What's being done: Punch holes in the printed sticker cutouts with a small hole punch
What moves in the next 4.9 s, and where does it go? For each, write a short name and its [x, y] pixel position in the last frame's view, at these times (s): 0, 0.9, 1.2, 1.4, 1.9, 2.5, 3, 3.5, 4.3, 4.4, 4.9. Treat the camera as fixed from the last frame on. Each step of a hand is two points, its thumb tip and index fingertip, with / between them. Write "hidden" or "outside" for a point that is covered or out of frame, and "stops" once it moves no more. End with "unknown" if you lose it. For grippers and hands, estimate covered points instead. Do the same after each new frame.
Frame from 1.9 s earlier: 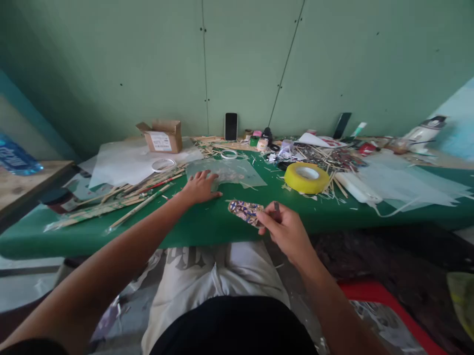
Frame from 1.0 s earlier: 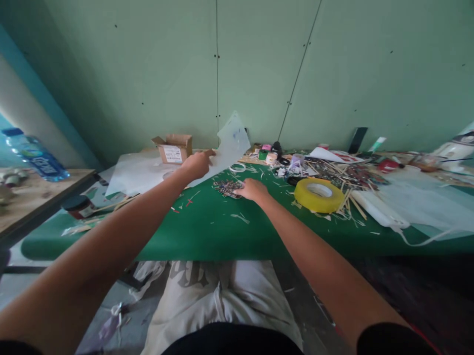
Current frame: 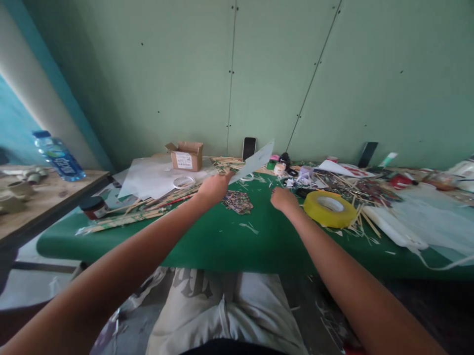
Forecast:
translucent plastic sheet: [252, 164] [242, 140] [243, 140] [241, 141] [241, 144] [238, 145] [244, 151] [243, 150] [243, 153] stops
pile of printed cutouts: [238, 202] [235, 203] [235, 201] [236, 200] [244, 208] [247, 211] stops
left hand: [221, 184]/[231, 174] [214, 167]/[224, 157] [216, 169]/[225, 159] [216, 170]/[225, 160] [218, 172]/[227, 163] [217, 174]/[225, 168] [219, 180]/[228, 173] stops
right hand: [266, 197]/[271, 195] [223, 201]/[233, 193] [225, 197]/[233, 194] [230, 189]/[238, 192] [230, 209]/[236, 197] [237, 206]/[240, 202] stops

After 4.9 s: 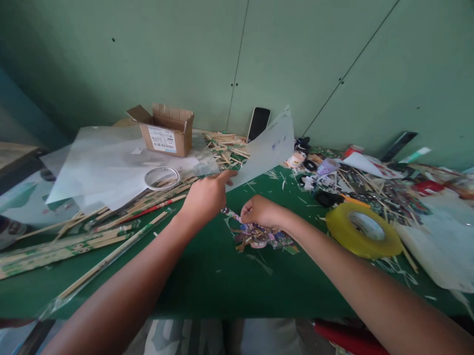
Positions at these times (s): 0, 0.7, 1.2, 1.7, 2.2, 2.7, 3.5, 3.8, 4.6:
translucent plastic sheet: [268, 150] [257, 208] [256, 221] [253, 217] stops
thin white tape roll: [254, 167] [254, 167] [254, 167] [254, 167] [254, 167] [267, 154] [247, 186] stops
pile of printed cutouts: [261, 235] [285, 199] [256, 201] [252, 195] [249, 194] [244, 192] [243, 187] [249, 193] [249, 193]
left hand: [219, 187]/[235, 174] [264, 241]/[254, 236] [251, 212]/[247, 181] [260, 208]/[259, 193] [258, 204]/[253, 190] [239, 190]/[241, 177] [218, 176]/[228, 175] [218, 189]/[216, 187] [218, 180]/[217, 180]
right hand: [244, 220]/[245, 223] [272, 182]/[273, 187] [266, 173]/[255, 175] [273, 179]/[262, 171] [279, 175]/[275, 173] [276, 144]/[267, 153] [246, 194]/[244, 194] [237, 209]/[236, 185] [243, 205]/[236, 188]

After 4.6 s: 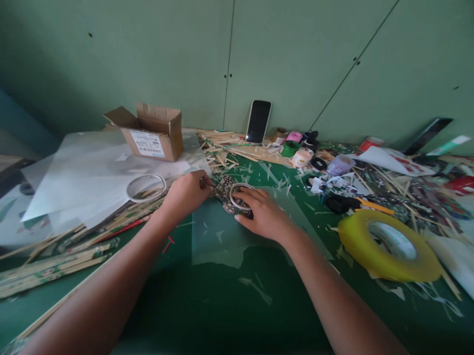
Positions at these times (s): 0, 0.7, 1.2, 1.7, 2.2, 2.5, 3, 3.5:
thin white tape roll: [241, 196] [242, 200] [244, 196] [245, 196] [273, 179] [271, 181] [231, 202] [239, 205]
jagged printed figure cutout: [222, 187] [240, 183] [256, 193] [275, 202] [275, 202] [275, 202] [275, 202] [277, 198]
left hand: [209, 189]/[209, 188] [223, 184]/[223, 174] [211, 203]/[212, 205] [213, 200]/[211, 198] [215, 202]/[218, 187] [216, 202]/[220, 191] [199, 177]/[208, 170] [244, 222]/[248, 199]
right hand: [238, 215]/[231, 195] [248, 184]/[251, 186] [261, 185]/[259, 189] [241, 209]/[242, 208] [283, 170]/[281, 179] [277, 173]/[276, 181] [240, 211]/[239, 209] [277, 201]/[283, 192]

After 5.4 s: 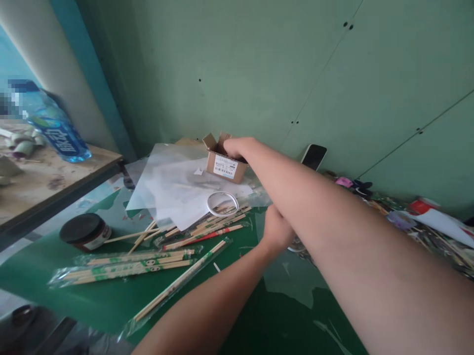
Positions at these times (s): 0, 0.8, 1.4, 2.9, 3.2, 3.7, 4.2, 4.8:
small metal hole punch: hidden [346, 208] [324, 222] [316, 227] [311, 232] [319, 231] [315, 231] [328, 231]
jagged printed figure cutout: hidden [315, 204] [336, 195] [326, 203] [322, 208] [325, 206] [317, 207] [343, 208]
right hand: [224, 161]/[225, 158] [342, 200]/[332, 196] [314, 224]/[318, 240] [309, 232]/[310, 243] [306, 236]/[304, 240] [309, 236]/[318, 252] [307, 237]/[315, 250] [312, 232]/[328, 252]

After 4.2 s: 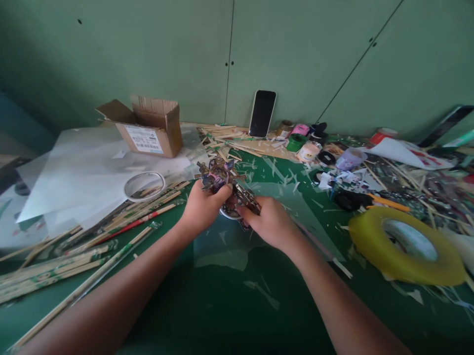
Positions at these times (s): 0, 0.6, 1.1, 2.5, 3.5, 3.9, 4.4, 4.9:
thin white tape roll: [232, 208] [232, 208] [232, 208] [232, 208] [232, 208] [240, 203] [220, 176] [208, 189]
small metal hole punch: [247, 198] [254, 196] [247, 196] [248, 198] [281, 182] [302, 179] [269, 194] [272, 186]
jagged printed figure cutout: [216, 175] [239, 169] [268, 154] [218, 180] [238, 177] [280, 184] stops
left hand: [229, 186]/[228, 196] [250, 195]/[237, 185] [273, 224]/[264, 215] [227, 185]/[226, 193] [244, 183]/[241, 207] [241, 213]/[243, 208] [218, 185]/[225, 183] [235, 211]/[234, 200]
right hand: [239, 207]/[247, 218] [238, 200]/[255, 218] [227, 210]/[236, 221] [243, 202]/[247, 210] [257, 187]/[265, 201] [297, 183]/[299, 185] [264, 198]/[268, 205] [267, 189]/[274, 199]

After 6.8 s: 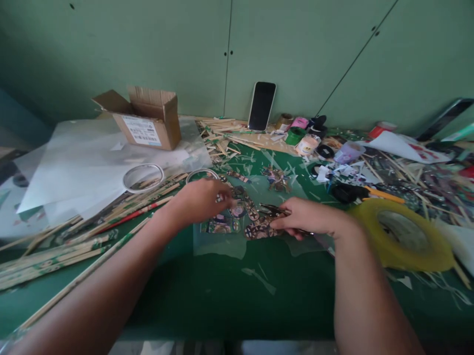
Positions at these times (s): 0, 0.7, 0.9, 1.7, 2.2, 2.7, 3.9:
small metal hole punch: [276, 212] [261, 181] [272, 170] [286, 166] [270, 171] [257, 181] [252, 190]
long rounded printed cutout: [244, 201] [237, 184] [240, 173] [255, 157] [236, 175] [211, 159] [217, 169]
left hand: [230, 198]/[229, 199] [239, 187]/[232, 184] [247, 179]/[239, 184] [148, 119]/[198, 121] [252, 187]/[247, 207] [227, 166]/[228, 190] [231, 180]/[218, 196]
right hand: [267, 226]/[280, 226] [246, 186]/[255, 197] [252, 178]/[260, 194] [266, 168]/[268, 180] [249, 180]/[257, 200] [247, 190]/[257, 204] [245, 194]/[255, 204]

